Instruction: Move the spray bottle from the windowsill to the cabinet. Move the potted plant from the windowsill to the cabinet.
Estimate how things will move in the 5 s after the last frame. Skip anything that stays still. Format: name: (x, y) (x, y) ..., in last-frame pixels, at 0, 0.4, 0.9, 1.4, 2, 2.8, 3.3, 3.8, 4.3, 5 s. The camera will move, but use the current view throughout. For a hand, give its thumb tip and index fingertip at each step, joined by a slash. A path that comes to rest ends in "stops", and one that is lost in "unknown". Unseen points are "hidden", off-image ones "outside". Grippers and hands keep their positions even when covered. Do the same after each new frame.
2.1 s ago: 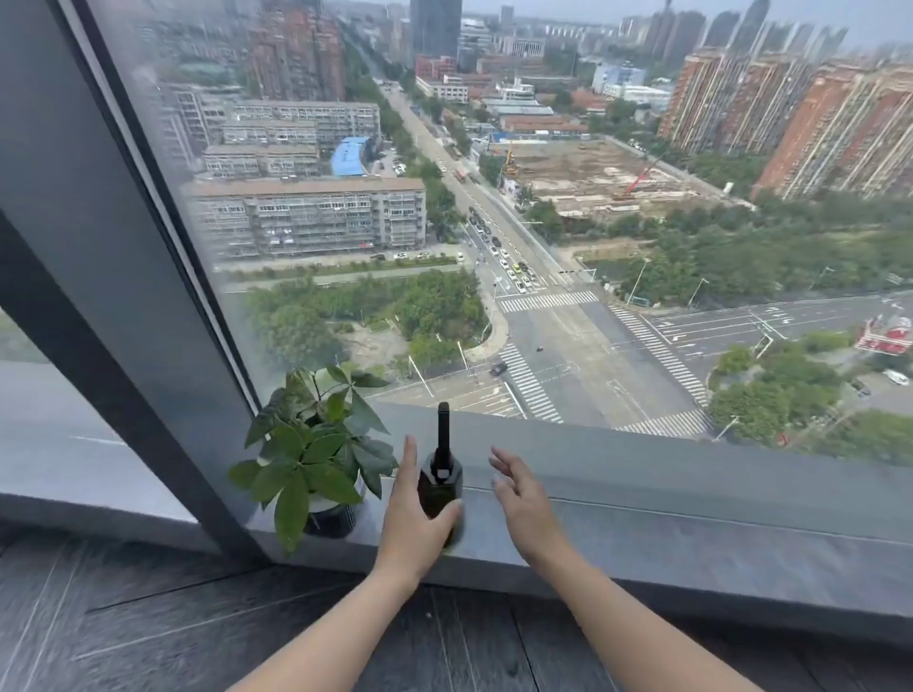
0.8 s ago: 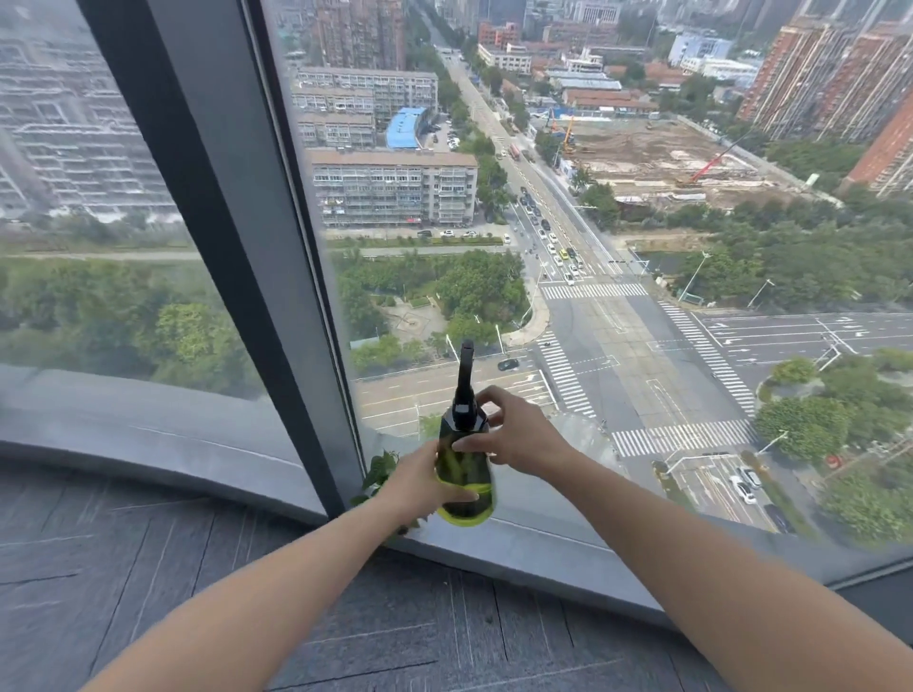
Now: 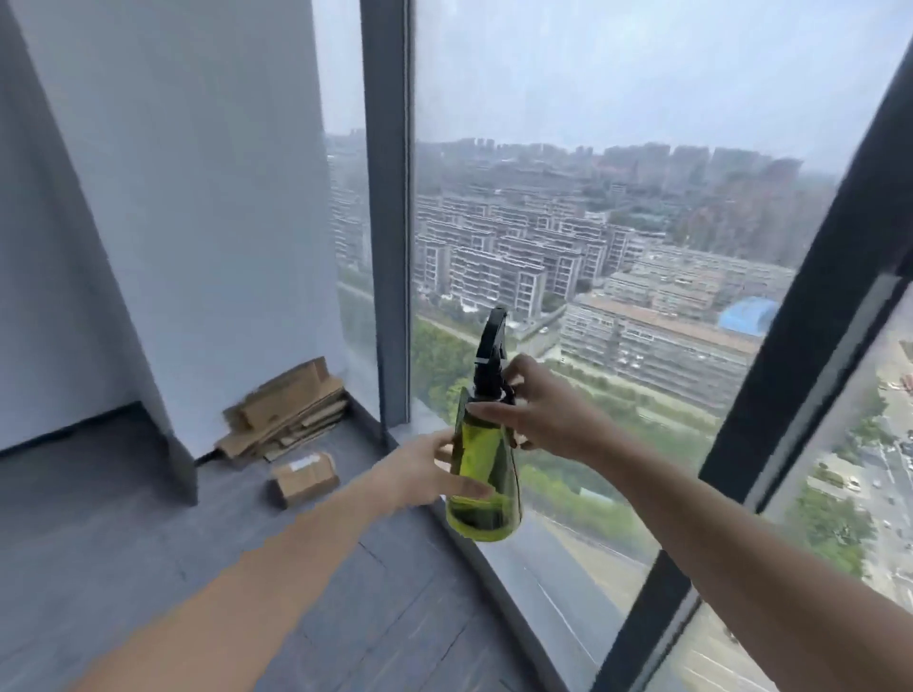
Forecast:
green spray bottle: (484, 442) (163, 339) outside outside outside outside outside outside outside hidden
left hand: (493, 487)/(485, 446) (187, 378)/(182, 354) outside outside outside outside outside outside outside outside
right hand: (467, 404)/(497, 386) (128, 307)/(179, 296) outside outside outside outside outside outside outside outside

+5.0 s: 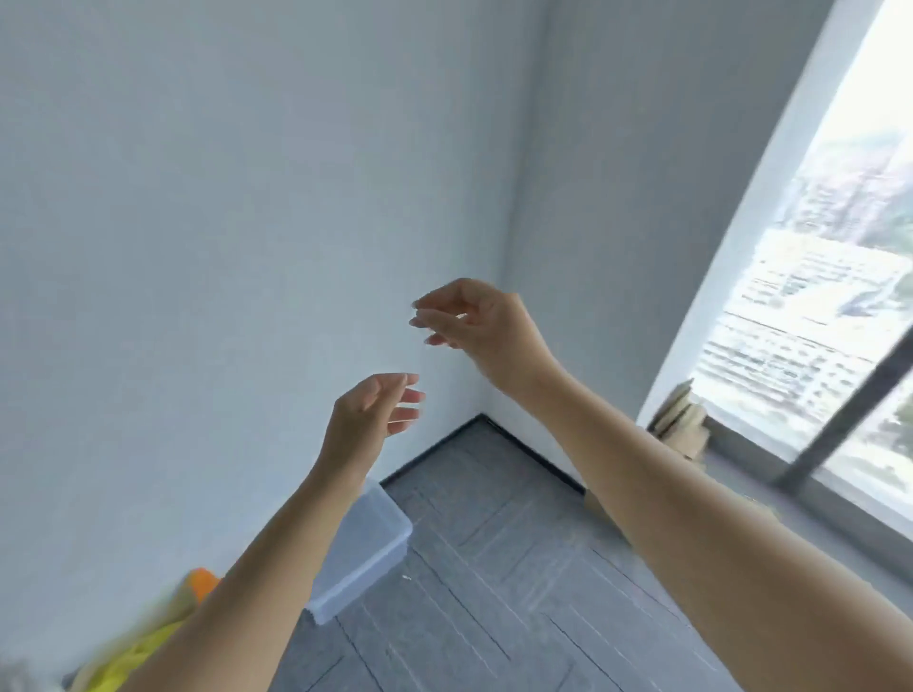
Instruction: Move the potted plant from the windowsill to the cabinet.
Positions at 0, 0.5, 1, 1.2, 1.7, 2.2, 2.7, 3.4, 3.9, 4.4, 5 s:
left hand: (403, 378)/(422, 384) outside unknown
right hand: (421, 315)/(420, 313) outside unknown

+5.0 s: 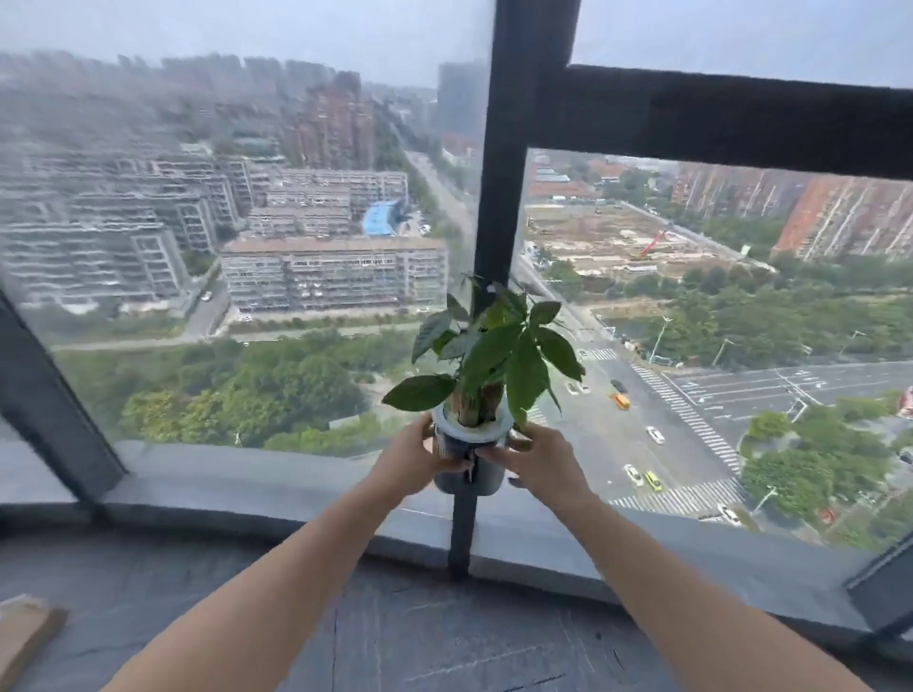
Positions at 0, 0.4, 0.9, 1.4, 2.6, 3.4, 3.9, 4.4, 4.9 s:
small potted plant: (478, 392) outside hidden hidden hidden hidden hidden hidden hidden
left hand: (473, 466)/(457, 419) outside unknown
right hand: (475, 452)/(491, 437) outside/(35, 507) unknown

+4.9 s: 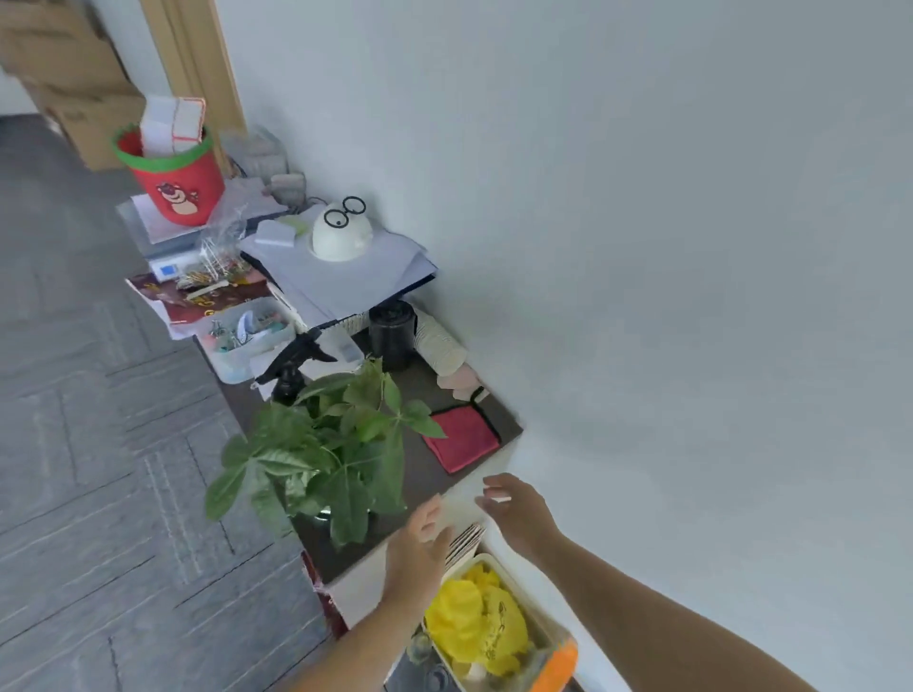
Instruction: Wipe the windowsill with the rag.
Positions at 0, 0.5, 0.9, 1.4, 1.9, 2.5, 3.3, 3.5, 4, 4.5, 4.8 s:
red rag with black trim: (461, 437) (461, 437) (474, 441) (558, 393) hidden hidden hidden hidden hidden hidden hidden
left hand: (452, 527)/(440, 501) (452, 438)/(422, 452) (467, 450)/(453, 444) (533, 428)/(511, 384) unknown
right hand: (478, 498)/(481, 484) (485, 431)/(498, 423) (496, 448)/(496, 442) (596, 411)/(584, 381) unknown

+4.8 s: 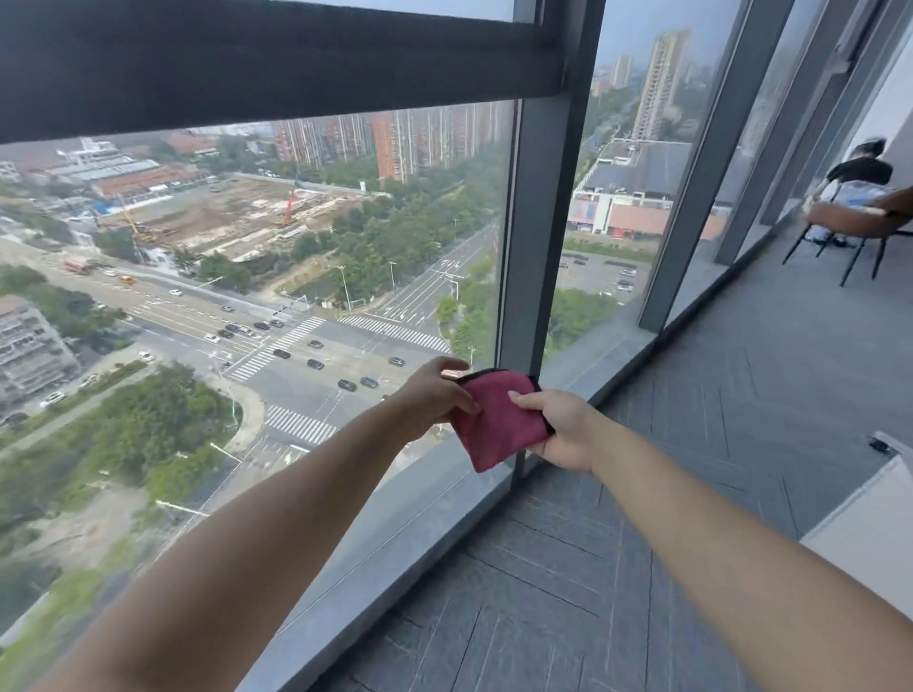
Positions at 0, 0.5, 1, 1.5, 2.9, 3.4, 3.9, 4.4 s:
red rag with black trim: (496, 417) (514, 395) (492, 466) (489, 478) (429, 522) (402, 548) (378, 572) (339, 604)
left hand: (475, 416)/(473, 372) (506, 379)/(523, 368) (478, 454)/(486, 455) (466, 482)/(474, 479) (429, 538)/(419, 525) (403, 571)/(390, 551) (378, 586)/(368, 565) (335, 621)/(330, 595)
right hand: (508, 398)/(493, 395) (513, 381)/(507, 380) (499, 466)/(494, 459) (486, 493)/(477, 479) (445, 550)/(430, 518) (419, 580)/(404, 544) (397, 606)/(380, 567) (348, 649)/(342, 598)

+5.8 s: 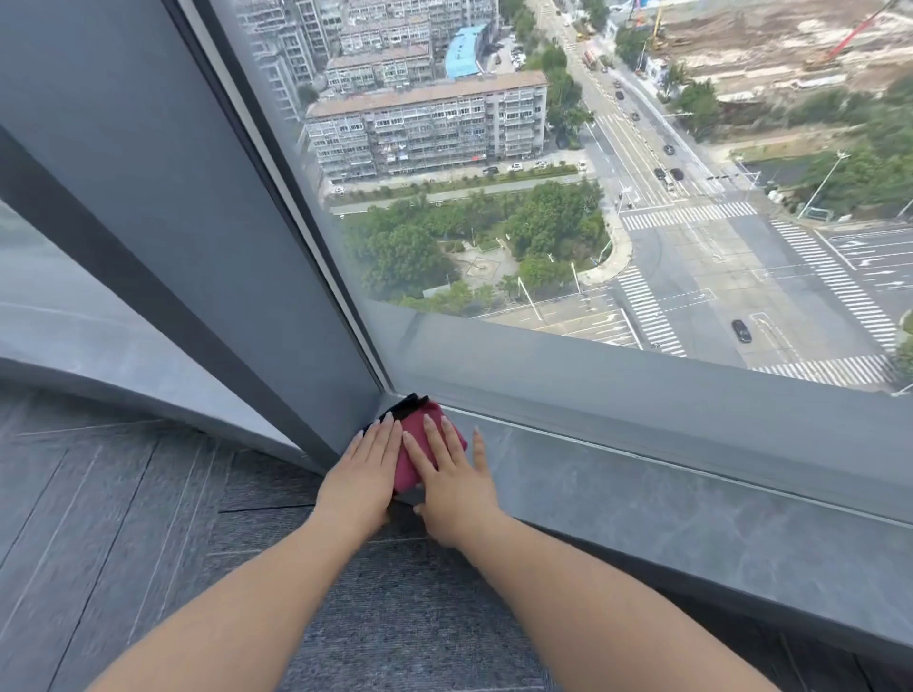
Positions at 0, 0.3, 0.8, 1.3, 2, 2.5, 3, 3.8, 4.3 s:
red rag with black trim: (419, 442) (415, 461) (573, 559) (863, 614) outside outside outside outside outside
left hand: (395, 484)/(393, 417) (373, 529)/(384, 483) (553, 506)/(580, 537) (809, 621)/(833, 589) outside outside outside outside outside
right hand: (413, 497)/(409, 426) (433, 531)/(409, 483) (605, 555)/(584, 552) (909, 630)/(883, 588) outside outside outside outside outside

